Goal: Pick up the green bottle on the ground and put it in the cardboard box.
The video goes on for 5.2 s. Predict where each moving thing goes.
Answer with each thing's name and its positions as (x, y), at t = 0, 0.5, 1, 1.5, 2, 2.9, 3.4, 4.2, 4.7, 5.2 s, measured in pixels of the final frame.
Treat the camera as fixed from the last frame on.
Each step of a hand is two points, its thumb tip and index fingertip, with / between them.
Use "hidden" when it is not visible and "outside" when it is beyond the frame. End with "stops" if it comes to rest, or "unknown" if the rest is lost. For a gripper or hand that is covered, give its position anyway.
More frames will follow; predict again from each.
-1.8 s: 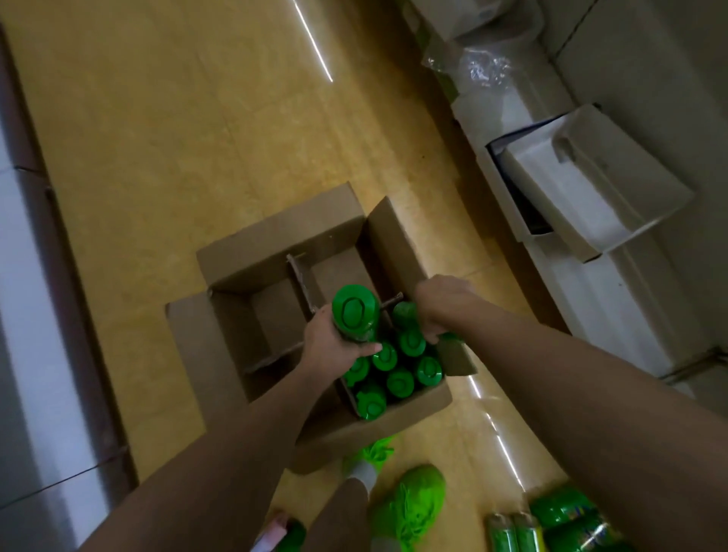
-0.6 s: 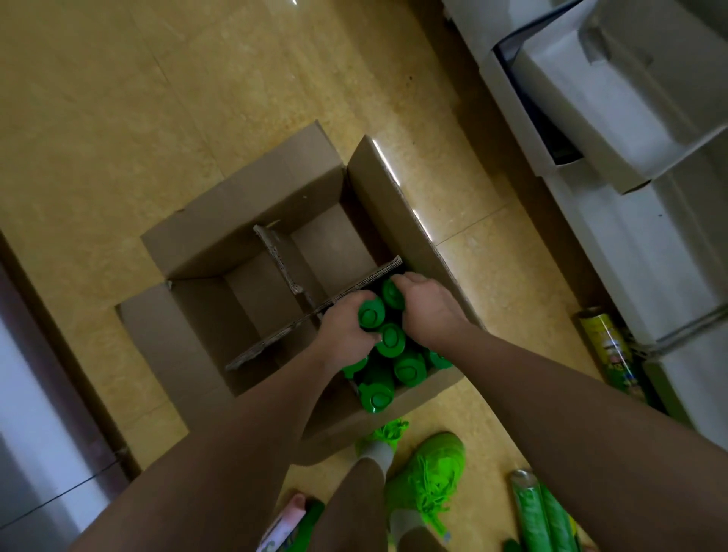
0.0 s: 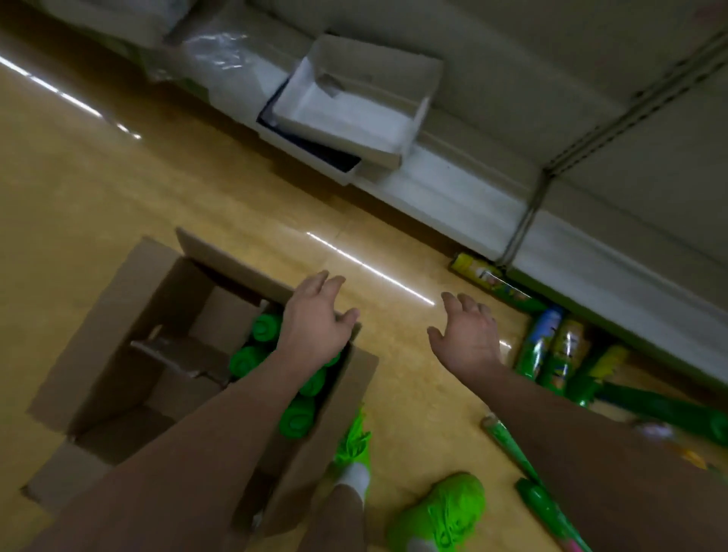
green spray can with nozzle cap: (508, 446) (508, 446) (508, 446) (508, 446) (517, 446) outside (562, 376) outside (135, 499) (218, 484)
green and pink spray can: (552, 514) (552, 514) (552, 514) (552, 514) (548, 534) outside (680, 436) (135, 409) (176, 399) (214, 394)
left hand: (357, 307)/(341, 275) (537, 437)/(538, 391) (565, 503)/(576, 464) (547, 487)/(564, 469) (534, 471)/(553, 464) outside (600, 476)/(559, 345) (13, 545)/outside (176, 498)/(130, 494) (248, 490)/(209, 473)
right hand: (432, 326)/(446, 294) (577, 484)/(602, 457) (574, 543)/(601, 532) (564, 533)/(582, 514) (549, 529)/(563, 509) outside (677, 494)/(725, 402) (86, 472)/(115, 383) (165, 438)/(155, 371) (214, 423)/(214, 383)

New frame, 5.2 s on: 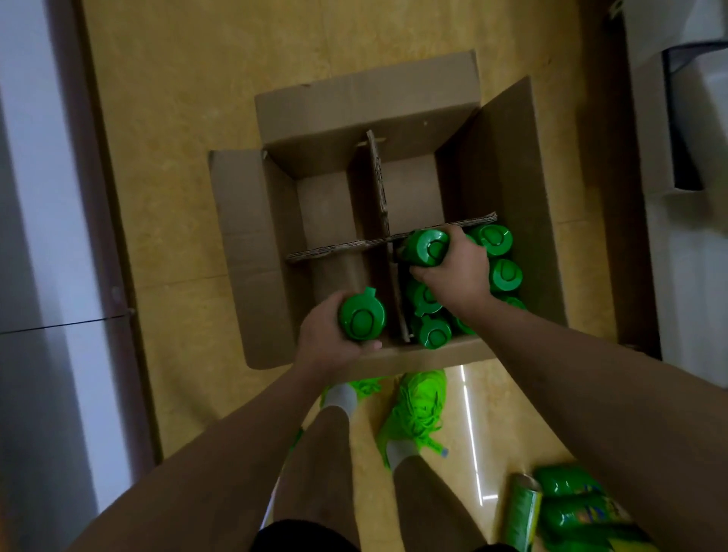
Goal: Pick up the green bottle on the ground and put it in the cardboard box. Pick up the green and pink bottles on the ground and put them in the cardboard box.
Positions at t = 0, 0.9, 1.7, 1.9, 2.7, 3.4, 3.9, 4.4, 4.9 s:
green spray can with nozzle cap: (361, 315) (391, 332) (387, 334) (385, 326) (378, 334) stops
left hand: (381, 347)/(354, 298) (405, 360)/(389, 313) (392, 342)/(381, 311) (399, 344)/(383, 309) outside unknown
right hand: (407, 272)/(434, 242) (416, 273)/(427, 228) (418, 265)/(434, 231) (438, 270)/(456, 238) outside unknown

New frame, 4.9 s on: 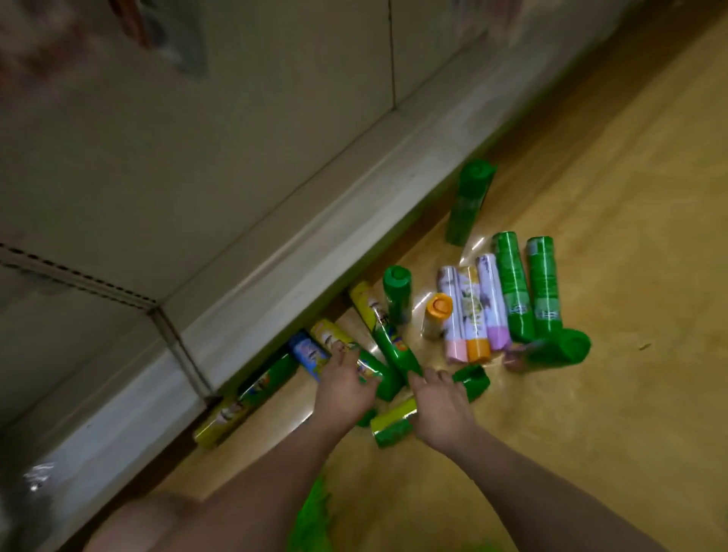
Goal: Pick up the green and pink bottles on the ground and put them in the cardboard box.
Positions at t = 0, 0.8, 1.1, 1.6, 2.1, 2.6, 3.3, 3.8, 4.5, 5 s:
green and blue spray can: (316, 362) (331, 386) (332, 414) outside hidden hidden hidden hidden outside outside
green and yellow spray can: (429, 406) (437, 413) (459, 447) outside hidden hidden hidden hidden outside outside
left hand: (379, 377)/(358, 354) (355, 384)/(339, 386) (355, 408)/(341, 411) outside unknown
right hand: (412, 415)/(409, 376) (426, 417)/(412, 396) (447, 455)/(429, 425) outside unknown

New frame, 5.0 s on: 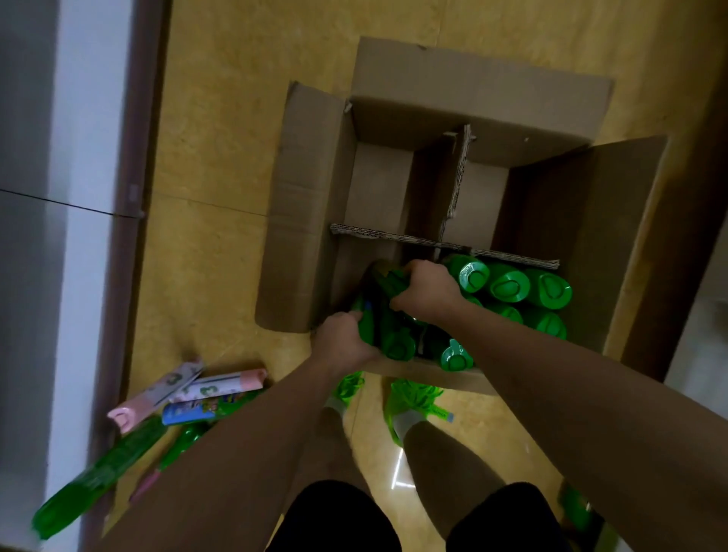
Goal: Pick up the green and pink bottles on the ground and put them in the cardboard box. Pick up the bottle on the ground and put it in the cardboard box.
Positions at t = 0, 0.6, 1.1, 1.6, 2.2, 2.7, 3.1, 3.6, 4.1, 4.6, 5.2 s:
green and blue spray can: (364, 319) (355, 336) (361, 336) stops
green and yellow spray can: (392, 285) (341, 286) (317, 316) (319, 316) (322, 320) stops
green spray can with nozzle cap: (99, 477) (99, 477) (99, 477) (99, 477) (99, 477) (99, 477) (99, 477) (94, 482) (71, 535) (16, 545) (228, 270)
white can with pink cap: (155, 396) (155, 396) (155, 396) (155, 396) (155, 396) (155, 396) (155, 396) (144, 397) (112, 424) (103, 468) (393, 243)
left hand: (390, 354)/(371, 325) (356, 351)/(352, 322) (278, 325)/(274, 292) (268, 322)/(262, 287) (219, 384)/(186, 351) (149, 545)/(114, 537) (103, 527)/(66, 538) (87, 470)/(71, 508) (68, 533)/outside outside (271, 295)/(178, 249)
right hand: (392, 303)/(402, 285) (337, 309)/(352, 295) (315, 325)/(318, 307) (311, 349)/(312, 310) (256, 386)/(229, 320) (157, 503)/(122, 452) (131, 464)/(90, 439) (159, 422)/(134, 397) (116, 456)/(113, 426) (104, 504)/(88, 449) (350, 277)/(374, 217)

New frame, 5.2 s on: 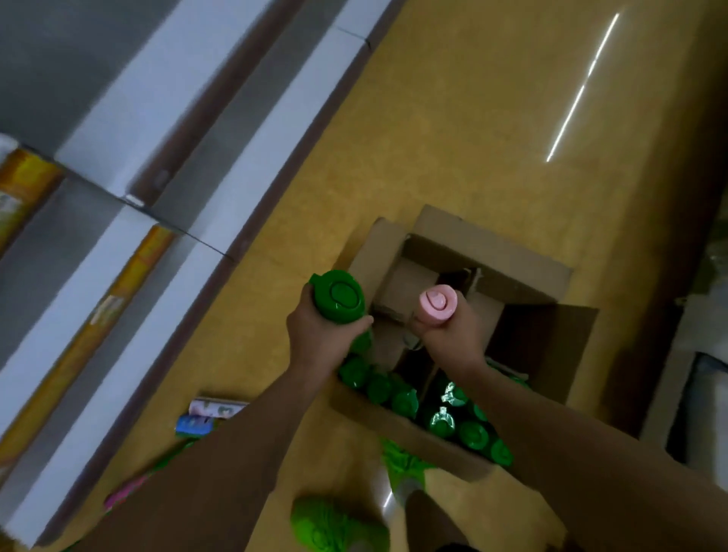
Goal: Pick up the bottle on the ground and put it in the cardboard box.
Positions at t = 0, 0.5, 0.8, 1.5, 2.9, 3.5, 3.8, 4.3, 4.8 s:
green spray can with nozzle cap: (341, 304) (412, 317) (416, 346) (422, 371) hidden hidden hidden hidden hidden
white can with pink cap: (432, 312) (520, 303) (500, 320) (467, 331) stops
green and blue spray can: (196, 426) (196, 426) (196, 426) (196, 426) (196, 426) (196, 426) (196, 426) (223, 434) (187, 448)
left hand: (372, 317)/(331, 286) (436, 344)/(411, 300) (435, 372)/(421, 333) (432, 396)/(425, 353) (252, 415)/(211, 406) (203, 498)/(178, 514) (231, 452)/(226, 460) (244, 429)/(247, 432) (194, 443)/(204, 454)
right hand: (406, 323)/(424, 299) (502, 302)/(524, 289) (485, 322)/(505, 309) (460, 339)/(472, 326) (276, 402)/(274, 360) (232, 457)/(232, 420) (238, 435)/(243, 408) (245, 423)/(252, 406) (231, 424)/(249, 416)

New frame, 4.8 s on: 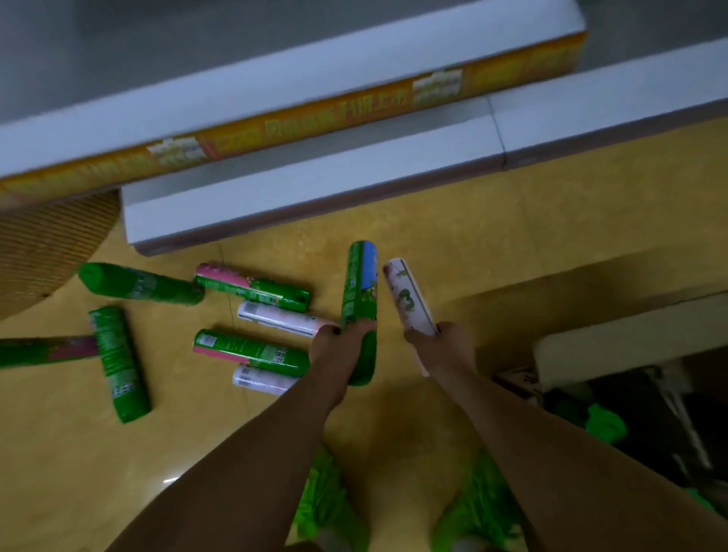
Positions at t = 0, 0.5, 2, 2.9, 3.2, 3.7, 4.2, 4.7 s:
green and blue spray can: (361, 312) (541, 312) (700, 458) (671, 461) (704, 473) hidden hidden hidden
white floral can with pink cap: (412, 310) (621, 347) outside outside outside outside outside hidden
left hand: (379, 317)/(359, 331) (600, 334)/(504, 337) (690, 472)/(691, 446) (674, 504)/(667, 438) (715, 515)/(699, 445) outside/(706, 329) (341, 434)/(303, 398) (271, 388)/(261, 395)
right hand: (405, 329)/(419, 337) (624, 380)/(622, 402) outside outside outside (727, 463)/outside (388, 465)/(410, 392) (278, 384)/(283, 356)

